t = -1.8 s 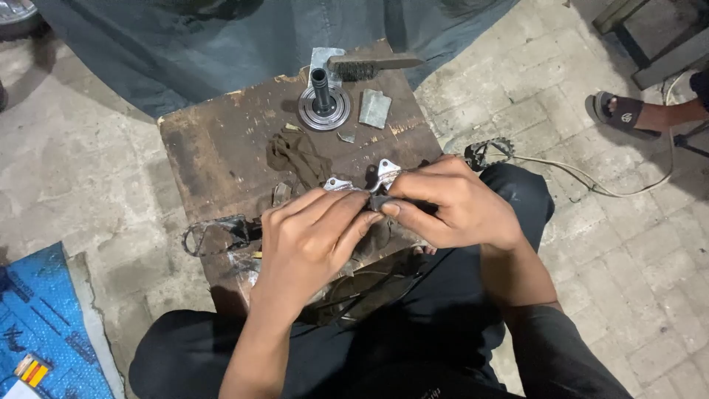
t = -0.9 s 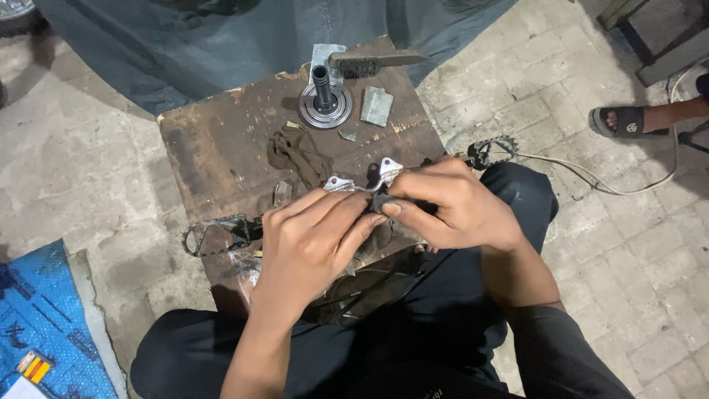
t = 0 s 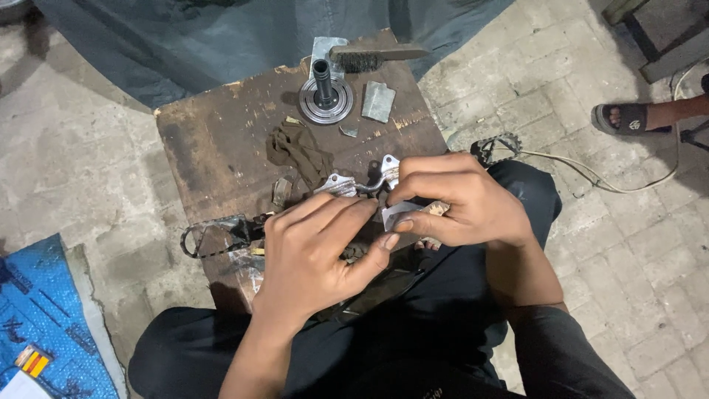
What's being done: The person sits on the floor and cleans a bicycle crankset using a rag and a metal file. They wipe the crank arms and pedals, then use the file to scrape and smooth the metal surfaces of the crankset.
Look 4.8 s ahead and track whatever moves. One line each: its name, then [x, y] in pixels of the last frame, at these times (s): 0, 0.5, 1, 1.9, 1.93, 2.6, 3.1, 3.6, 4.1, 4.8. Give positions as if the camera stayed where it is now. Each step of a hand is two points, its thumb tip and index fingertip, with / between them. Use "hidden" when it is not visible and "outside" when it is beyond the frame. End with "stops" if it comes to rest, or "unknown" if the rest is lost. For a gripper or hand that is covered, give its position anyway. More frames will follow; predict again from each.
right hand: [392, 223]/[394, 214] [394, 224]/[392, 215] [392, 218]/[392, 211] [393, 222]/[396, 217] [393, 222]/[396, 217] [390, 219]/[401, 215] [395, 219]/[400, 221] [395, 227]/[399, 224] [397, 216]/[401, 222] [399, 201]/[392, 204]

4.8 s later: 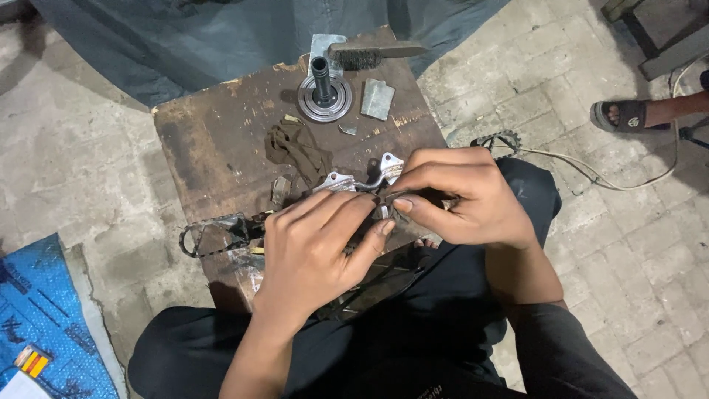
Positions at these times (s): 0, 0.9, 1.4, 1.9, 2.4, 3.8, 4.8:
bent metal crank lever: hidden hidden hidden hidden hidden [369, 185] [364, 170]
small gray abrasive piece: [393, 199] [390, 203] [391, 204] [388, 203] [394, 195] [379, 181] [376, 160]
left hand: [388, 220]/[376, 207] [392, 223]/[376, 213] [392, 222]/[376, 211] [391, 222]/[375, 212] [390, 219]/[376, 205] [360, 200]/[337, 205] [373, 183]/[339, 180]
right hand: [398, 198]/[391, 201] [396, 201]/[387, 205] [397, 203]/[393, 207] [395, 196]/[386, 203] [399, 195]/[393, 200] [383, 187]/[392, 182] [384, 164]/[380, 158]

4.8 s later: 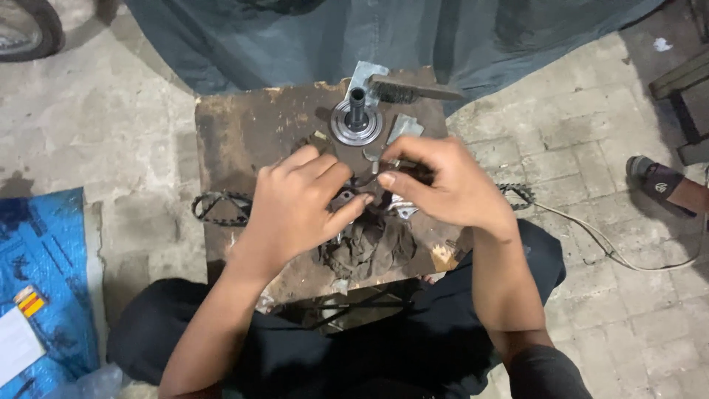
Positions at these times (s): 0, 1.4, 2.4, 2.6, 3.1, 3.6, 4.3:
bent metal crank lever: [363, 181] [357, 191] [358, 191] [358, 191] [359, 191] [355, 197] [347, 160]
small gray abrasive piece: [377, 174] [372, 179] [369, 183] [374, 184] [378, 183] [384, 191] [404, 143]
left hand: [369, 195]/[340, 186] [366, 197]/[340, 195] [368, 200]/[340, 196] [367, 197]/[339, 196] [369, 196]/[340, 194] [369, 202]/[341, 199] [348, 164]/[343, 158]
right hand: [382, 179]/[381, 173] [385, 180]/[367, 177] [397, 185]/[373, 182] [398, 179]/[375, 177] [395, 177]/[379, 180] [399, 184]/[387, 186] [414, 146]/[400, 141]

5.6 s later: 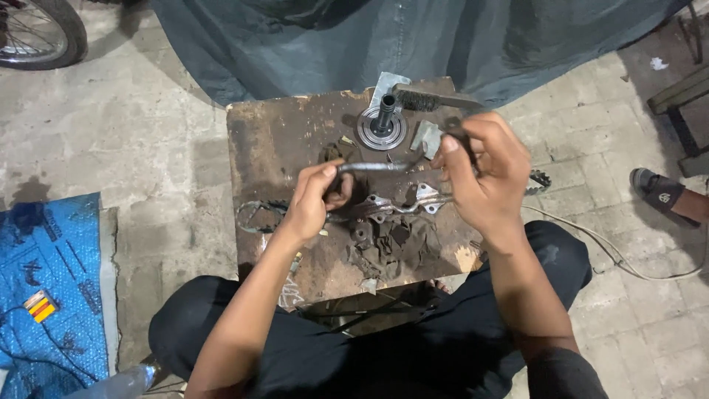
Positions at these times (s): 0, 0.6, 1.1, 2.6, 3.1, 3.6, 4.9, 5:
bent metal crank lever: [379, 166] [383, 187] [378, 200] [382, 199] [381, 197] stops
small gray abrasive piece: hidden [431, 197] [399, 200] [408, 197] [409, 198] [409, 197] [416, 190] [423, 191]
left hand: [336, 163]/[352, 193] [352, 180]/[346, 210] [357, 193]/[349, 222] [365, 195]/[360, 217] [360, 192]/[360, 216] [355, 187]/[357, 210] stops
right hand: [451, 133]/[447, 134] [433, 196]/[437, 196] [403, 206]/[406, 207] [410, 206]/[414, 209] [410, 205]/[416, 212] [406, 199]/[412, 203] [418, 189]/[410, 195] [424, 197]/[414, 202]

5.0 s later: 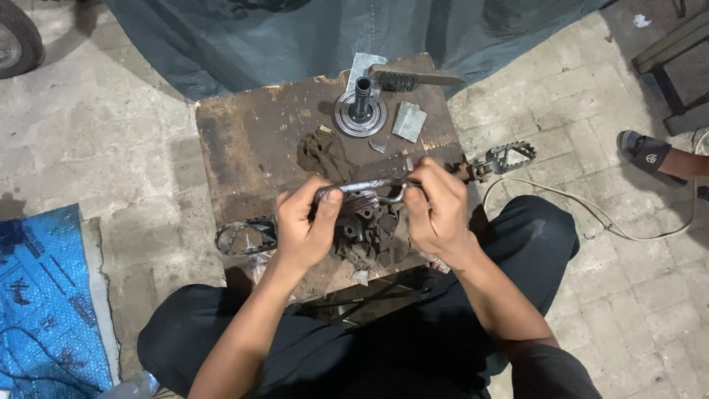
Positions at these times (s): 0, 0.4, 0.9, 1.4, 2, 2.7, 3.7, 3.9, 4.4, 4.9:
bent metal crank lever: [363, 185] [364, 185] [366, 190] [369, 194] [369, 197] [368, 196] [365, 190] [366, 185] [339, 144] [324, 133]
small gray abrasive piece: [409, 181] [404, 181] [404, 184] [408, 182] [407, 184] [407, 181] [405, 176] [403, 169] [395, 169] [397, 176]
left hand: [338, 186]/[340, 208] [338, 186]/[339, 210] [340, 190]/[340, 216] [346, 192]/[340, 219] [345, 193]/[337, 226] [340, 189]/[337, 223] [341, 185]/[335, 219] [336, 181]/[332, 215] [312, 165]/[322, 182] [308, 160]/[315, 161]
right hand: [410, 186]/[401, 192] [422, 200]/[401, 200] [414, 195]/[392, 191] [422, 204]/[396, 191] [418, 199]/[401, 202] [425, 198]/[402, 202] [419, 186]/[402, 192] [395, 185]/[377, 193] [390, 178]/[389, 176] [402, 181]/[399, 188]

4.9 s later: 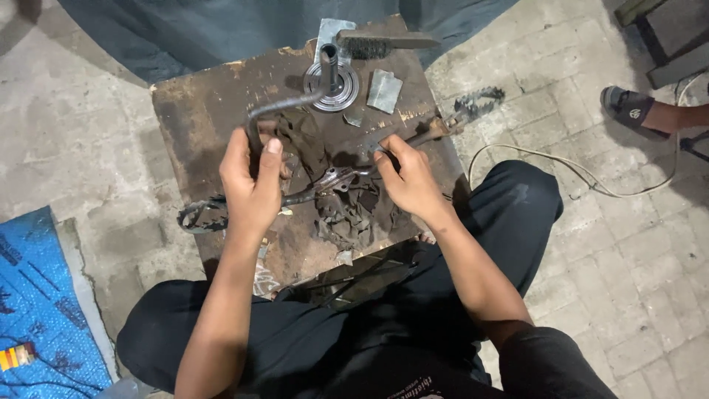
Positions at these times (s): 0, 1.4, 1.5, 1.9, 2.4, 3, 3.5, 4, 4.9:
bent metal crank lever: [288, 104] [307, 130] [310, 138] [332, 171] [334, 183] stops
small gray abrasive piece: [374, 147] [361, 167] [361, 168] hidden hidden hidden hidden hidden hidden
left hand: [272, 136]/[281, 136] [279, 157]/[295, 169] [271, 162]/[293, 179] [286, 191]/[306, 211] [301, 205]/[305, 224] stops
right hand: [380, 152]/[377, 160] [367, 178]/[361, 172] [368, 177]/[363, 170] [362, 187]/[357, 179] [351, 194]/[346, 189] [353, 198]/[348, 193] [356, 190]/[348, 186] [350, 186]/[338, 182] [338, 187]/[338, 184]

